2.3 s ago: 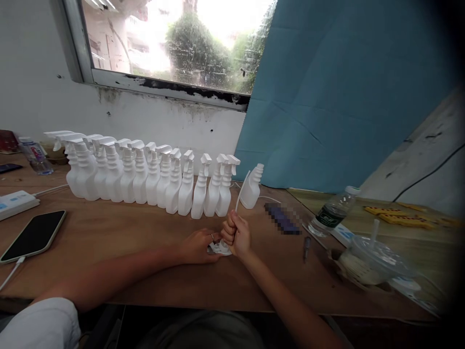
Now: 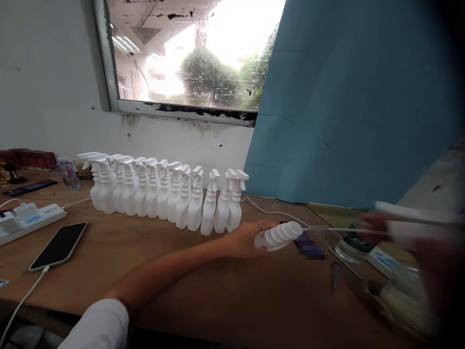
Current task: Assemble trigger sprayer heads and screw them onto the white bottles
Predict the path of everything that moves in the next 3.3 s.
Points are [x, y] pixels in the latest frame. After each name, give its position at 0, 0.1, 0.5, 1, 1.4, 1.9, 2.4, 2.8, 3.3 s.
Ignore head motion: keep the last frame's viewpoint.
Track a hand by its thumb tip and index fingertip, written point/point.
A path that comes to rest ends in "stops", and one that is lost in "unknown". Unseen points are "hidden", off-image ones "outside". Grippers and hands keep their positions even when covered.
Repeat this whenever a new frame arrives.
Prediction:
white plastic bottle: [276, 237] [266, 246] [248, 251] [242, 251] [243, 253] stops
left hand: [267, 252]/[285, 227] [265, 255]/[284, 228] [246, 249]/[259, 238] [260, 199]/[260, 194] [260, 206]/[253, 200] [258, 203]/[249, 201] [259, 204]/[246, 203] stops

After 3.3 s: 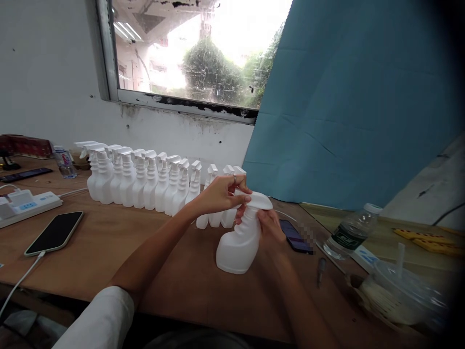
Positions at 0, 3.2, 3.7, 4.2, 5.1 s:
white plastic bottle: [239, 245] [242, 205] stops
white trigger sprayer head: [258, 202] [252, 176] stops
right hand: [254, 210]/[247, 207] [245, 189]/[247, 182] [234, 221]/[238, 207] [238, 220]/[238, 208] [251, 210]/[244, 207]

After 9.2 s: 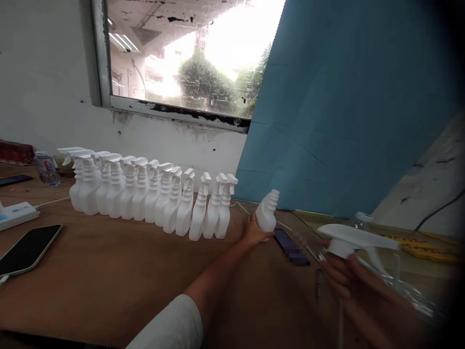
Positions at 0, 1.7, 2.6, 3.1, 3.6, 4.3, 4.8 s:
white trigger sprayer head: [356, 242] [214, 251] [218, 254] [218, 255] [217, 254] [217, 256] [221, 255]
thin translucent dip tube: [341, 325] [279, 298] stops
small screwdriver: [319, 284] hidden [248, 284] [249, 283] [250, 290] [242, 309] [244, 310]
left hand: [277, 235]/[258, 211] [223, 244]/[218, 253] [227, 249]/[221, 255] [226, 252]/[220, 251] [225, 252]/[220, 254] [227, 251]/[220, 258] [222, 246]/[227, 260]

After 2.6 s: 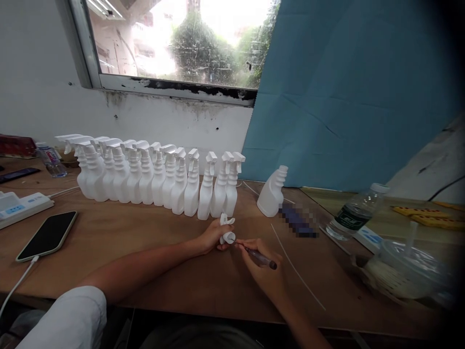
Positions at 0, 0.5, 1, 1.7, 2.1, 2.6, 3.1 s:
white trigger sprayer head: [227, 232] [227, 232] [226, 232] [227, 233] [231, 232] [237, 245] [241, 247]
small screwdriver: [258, 256] [259, 255] [260, 262] [253, 278] [255, 279] [286, 254] [276, 200]
left hand: [236, 226]/[230, 232] [235, 229]/[229, 229] [234, 229]/[229, 232] [237, 228]/[229, 234] [232, 223]/[237, 236] [246, 247]/[235, 243] [243, 253]/[245, 241]
right hand: [242, 247]/[244, 251] [239, 246]/[247, 256] [240, 250]/[240, 252] [236, 252]/[226, 245] [240, 253]/[231, 242] [272, 248]/[267, 246] [261, 192]/[256, 197]

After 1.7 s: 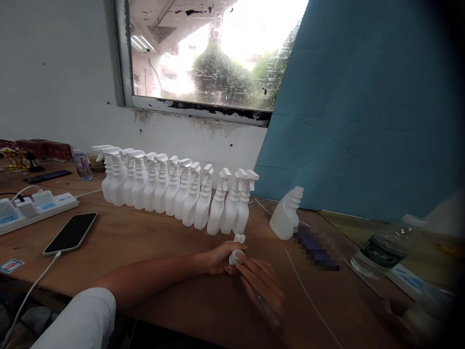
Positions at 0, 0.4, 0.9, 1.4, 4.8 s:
white trigger sprayer head: [237, 251] [241, 251] [247, 267] stops
small screwdriver: [264, 305] [267, 306] [302, 284] [292, 222] [328, 265]
white plastic bottle: [241, 212] [241, 212] [241, 212] [241, 212] [265, 207]
white trigger sprayer head: [251, 176] [251, 176] [251, 176] [251, 176] [319, 235]
left hand: [248, 248]/[240, 253] [243, 242]/[248, 256] [257, 270]/[245, 264] [253, 276]/[256, 263] [270, 221]/[256, 201]
right hand: [246, 273]/[236, 264] [251, 275]/[242, 261] [286, 275]/[281, 271] [275, 212]/[269, 217] [310, 238]/[322, 251]

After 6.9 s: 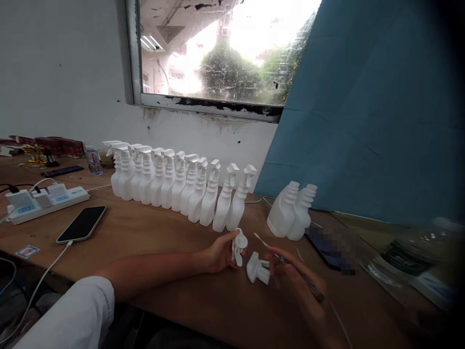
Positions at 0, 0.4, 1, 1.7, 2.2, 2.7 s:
small screwdriver: [294, 273] [281, 279] [275, 285] [271, 284] [298, 285] [328, 263]
white trigger sprayer head: [239, 246] [238, 246] [235, 248] [234, 248] [235, 248] [240, 259]
white ring gasket: hidden hidden hidden hidden [260, 246] [298, 272]
left hand: [240, 229]/[243, 248] [242, 233]/[239, 242] [244, 239]/[237, 243] [242, 234]/[236, 249] [241, 236]/[238, 241] [247, 253]/[244, 247]
right hand: [284, 261]/[271, 252] [269, 270]/[264, 267] [264, 276]/[258, 276] [260, 276]/[250, 269] [279, 268]/[263, 258] [306, 249]/[299, 265]

